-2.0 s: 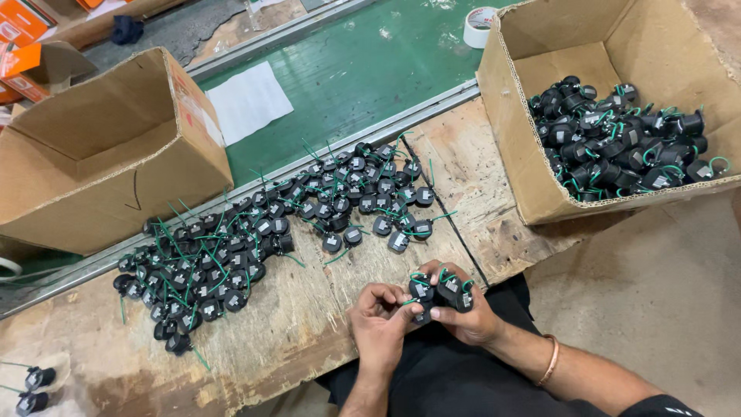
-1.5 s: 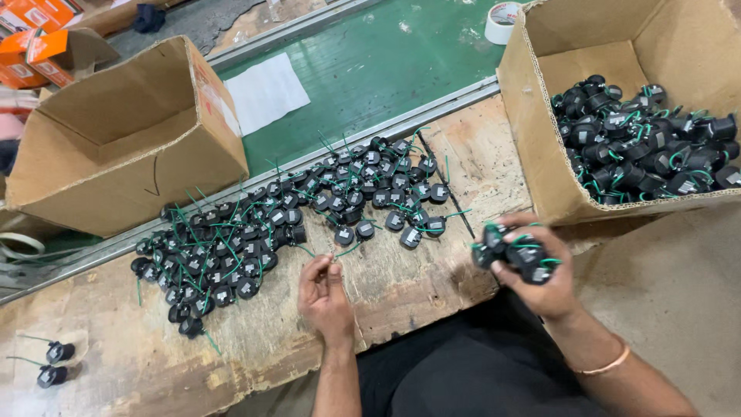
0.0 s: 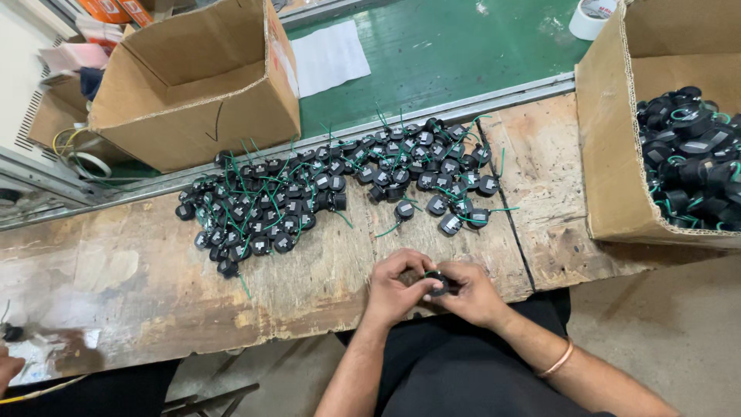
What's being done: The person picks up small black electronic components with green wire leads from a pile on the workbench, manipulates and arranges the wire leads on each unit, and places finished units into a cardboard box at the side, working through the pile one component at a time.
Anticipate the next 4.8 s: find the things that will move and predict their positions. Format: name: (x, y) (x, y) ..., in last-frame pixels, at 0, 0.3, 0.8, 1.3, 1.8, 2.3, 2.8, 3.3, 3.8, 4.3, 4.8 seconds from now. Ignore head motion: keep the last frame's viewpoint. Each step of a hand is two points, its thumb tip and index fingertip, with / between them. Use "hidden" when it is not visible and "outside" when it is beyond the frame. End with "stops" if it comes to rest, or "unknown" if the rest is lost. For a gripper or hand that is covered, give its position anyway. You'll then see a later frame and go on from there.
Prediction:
black component with green lead: (437, 284) (449, 280) (456, 279) hidden hidden hidden hidden hidden hidden hidden hidden
black component with green lead: (376, 193) (376, 193) (369, 225) (454, 294) (452, 290) (456, 282) (452, 268) hidden hidden hidden hidden
black component with green lead: (395, 192) (395, 192) (395, 192) (395, 192) (395, 192) (383, 205) (409, 258) (437, 285) (479, 263) (470, 281) (481, 290)
black component with green lead: (399, 176) (399, 176) (399, 176) (399, 176) (399, 176) (399, 176) (399, 176) (399, 176) (404, 232) (448, 274) (457, 283)
left hand: (439, 281)/(424, 271) (419, 232)/(410, 223) (382, 220)/(368, 216) (448, 276)/(450, 270) (451, 274)/(439, 261) (393, 208)/(382, 203) (397, 240)/(397, 232) (438, 272)/(419, 267) (402, 224)/(401, 214) (443, 278)/(437, 271) (435, 263)/(419, 244)
right hand: (430, 298)/(433, 284) (432, 293)/(433, 276) (440, 289)/(435, 269) (437, 308)/(439, 286) (432, 302)/(436, 286) (442, 290)/(433, 278) (442, 298)/(435, 250) (438, 296)/(438, 272) (458, 276)/(459, 248) (443, 296)/(441, 268) (450, 299)/(453, 269)

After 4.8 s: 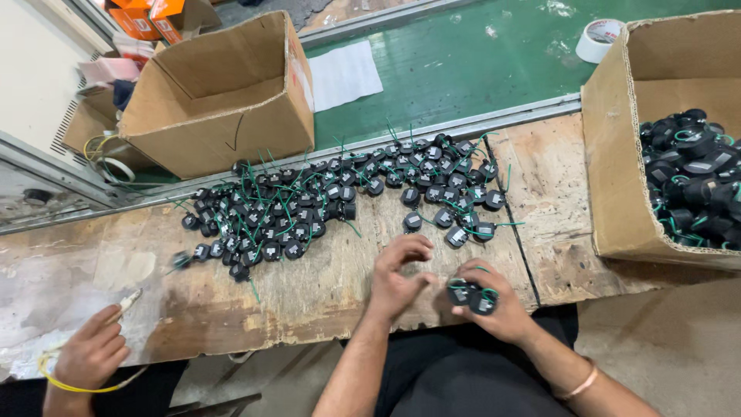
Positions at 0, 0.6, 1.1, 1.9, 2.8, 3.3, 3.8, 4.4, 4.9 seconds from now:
black component with green lead: (375, 185) (373, 214) (446, 279) (457, 275) (450, 274) (462, 262) hidden hidden hidden
black component with green lead: (394, 180) (394, 180) (394, 180) (393, 193) (404, 218) (414, 225) (440, 284) (479, 275) (473, 289)
black component with green lead: hidden hidden hidden hidden hidden (413, 187) (413, 187) (406, 186) (451, 278)
left hand: (438, 272)/(424, 254) (368, 206)/(370, 193) (437, 271)/(436, 261) (385, 183)/(388, 172) (430, 217)/(415, 205) (415, 227)/(416, 218) (436, 283)/(424, 277) (402, 187)/(402, 177) (431, 271)/(433, 262)
right hand: (452, 309)/(456, 280) (650, 194)/(672, 191) (433, 295)/(435, 281) (441, 285)/(438, 258) (441, 288)/(442, 263) (447, 285)/(449, 243) (435, 300)/(439, 271) (448, 280)/(461, 272) (443, 295)/(439, 274)

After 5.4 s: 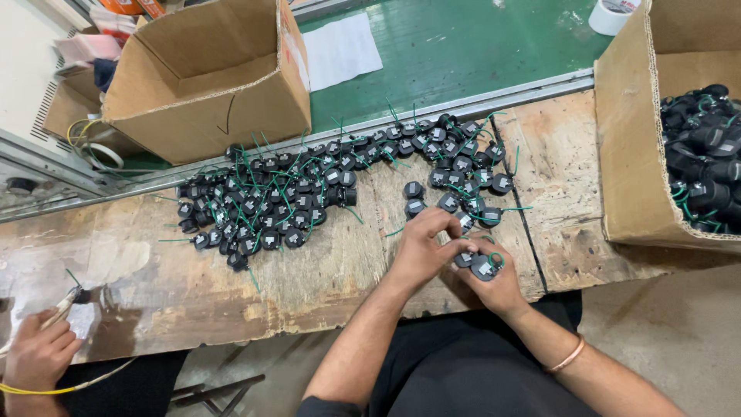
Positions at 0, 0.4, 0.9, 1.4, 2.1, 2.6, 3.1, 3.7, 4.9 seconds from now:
black component with green lead: (484, 268) (513, 251) (503, 263) (497, 281) hidden hidden hidden hidden hidden
black component with green lead: (464, 257) (491, 241) (483, 250) (482, 262) hidden hidden hidden hidden hidden
black component with green lead: (388, 151) (391, 152) (463, 265) (463, 269) hidden hidden hidden hidden hidden
black component with green lead: hidden hidden (379, 156) (379, 156) (375, 155) (402, 206) (458, 266) (463, 271) hidden
black component with green lead: hidden hidden hidden hidden hidden (381, 152) (381, 152) (378, 153) (453, 275)
left hand: (469, 245)/(452, 231) (401, 159)/(406, 150) (446, 246)/(447, 240) (462, 254)/(449, 253) (381, 168)/(369, 155) (401, 200)/(403, 193) (450, 271)/(443, 262) (386, 169)/(395, 164) (454, 266)/(437, 259)
right hand: (458, 271)/(460, 250) (490, 252)/(484, 232) (476, 271)/(472, 245) (466, 285)/(475, 255) (679, 181)/(709, 151) (607, 233)/(623, 196) (448, 280)/(450, 255) stops

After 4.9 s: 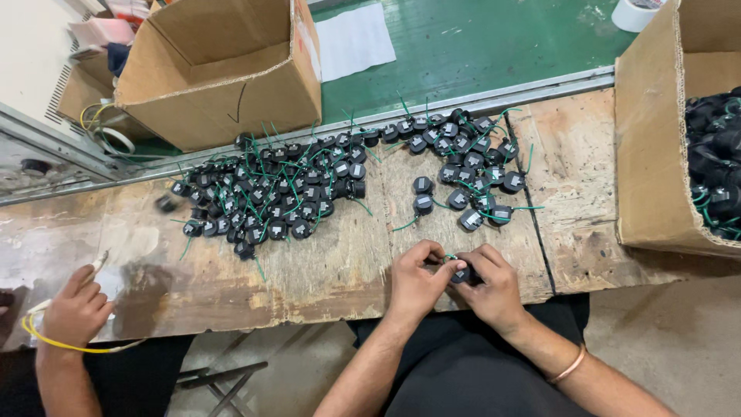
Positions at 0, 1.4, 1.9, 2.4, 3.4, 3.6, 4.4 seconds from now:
black component with green lead: (460, 273) (488, 251) hidden hidden hidden hidden hidden
black component with green lead: (423, 204) (435, 262) (467, 276) (484, 269) (489, 269) (504, 272) (504, 281)
black component with green lead: (423, 185) (423, 185) (423, 185) (423, 185) (423, 185) (437, 186) (482, 269)
left hand: (460, 264)/(443, 256) (437, 237)/(431, 235) (467, 274)/(451, 264) (476, 270)/(476, 253) (456, 233)/(458, 221) (428, 204)/(442, 194) (473, 266)/(478, 256)
right hand: (453, 278)/(458, 256) (463, 282)/(470, 237) (458, 296)/(456, 265) (468, 287)/(467, 261) (473, 289)/(477, 264) (477, 284)/(487, 268) (474, 284)/(476, 259)

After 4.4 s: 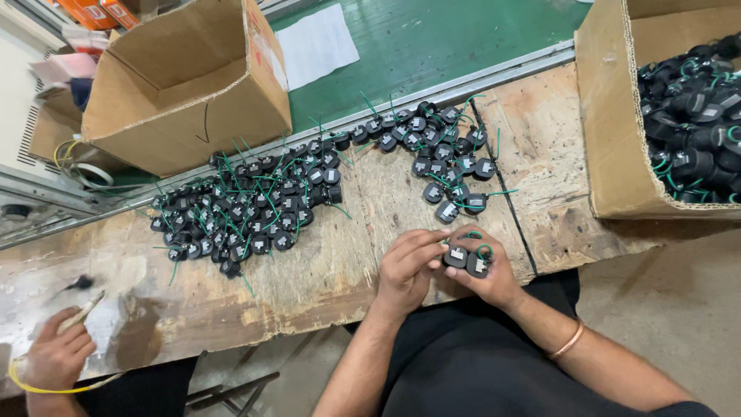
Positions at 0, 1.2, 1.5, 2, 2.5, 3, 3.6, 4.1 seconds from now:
black component with green lead: (420, 167) (375, 198) (432, 252) (456, 265) (456, 264) (463, 260) hidden hidden
black component with green lead: (433, 192) (433, 192) (433, 192) (433, 192) (432, 192) (448, 249) (460, 269) (476, 261)
black component with green lead: (446, 212) (446, 212) (446, 212) (446, 212) (446, 212) (446, 212) (446, 212) (417, 228)
left hand: (441, 255)/(443, 245) (366, 185)/(371, 180) (418, 233)/(419, 222) (441, 262)/(437, 252) (443, 198)/(426, 191) (439, 238)/(437, 228) (461, 254)/(440, 251) (434, 235)/(424, 213)
right hand: (449, 272)/(449, 247) (623, 113)/(644, 71) unknown

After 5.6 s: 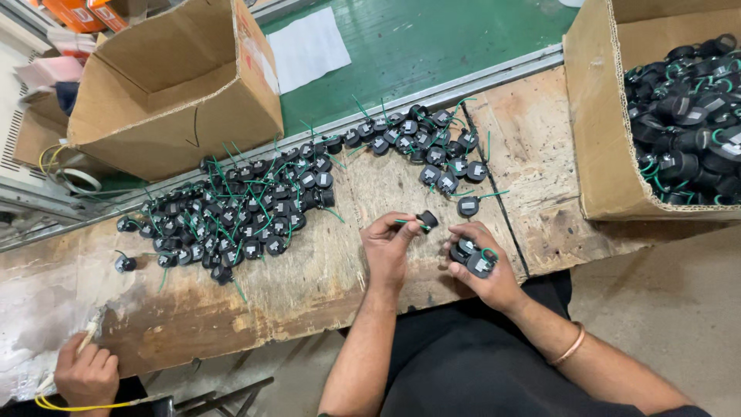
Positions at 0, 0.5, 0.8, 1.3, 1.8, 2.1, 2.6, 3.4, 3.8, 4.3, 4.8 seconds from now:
black component with green lead: (479, 264) (464, 275) (478, 269) (494, 240) hidden hidden hidden hidden hidden hidden hidden
black component with green lead: (426, 220) (444, 263) (448, 264) (470, 232) hidden hidden hidden hidden hidden hidden hidden
black component with green lead: (430, 175) (430, 175) (430, 175) (425, 176) (441, 241) (456, 244) (464, 250) hidden hidden hidden hidden
black component with green lead: (447, 183) (447, 183) (447, 183) (447, 183) (447, 183) (447, 183) (447, 183) (460, 245) (452, 249) (445, 249) hidden
left hand: (420, 223)/(416, 216) (437, 244)/(434, 237) (438, 262)/(431, 257) (424, 201)/(428, 182) (422, 213)/(416, 203) (433, 235)/(436, 227) (456, 215)/(448, 204) (444, 231)/(446, 223) (452, 237)/(437, 231) (440, 242)/(435, 232) (391, 186)/(382, 149)
right hand: (449, 266)/(452, 237) (440, 281)/(441, 251) (449, 284)/(449, 258) (481, 246)/(462, 224) (475, 251)/(461, 220) (471, 251)/(463, 225) (479, 258)/(475, 228) (472, 253)/(476, 214) (458, 258)/(475, 225) (453, 258)/(470, 229) (625, 141)/(644, 105)

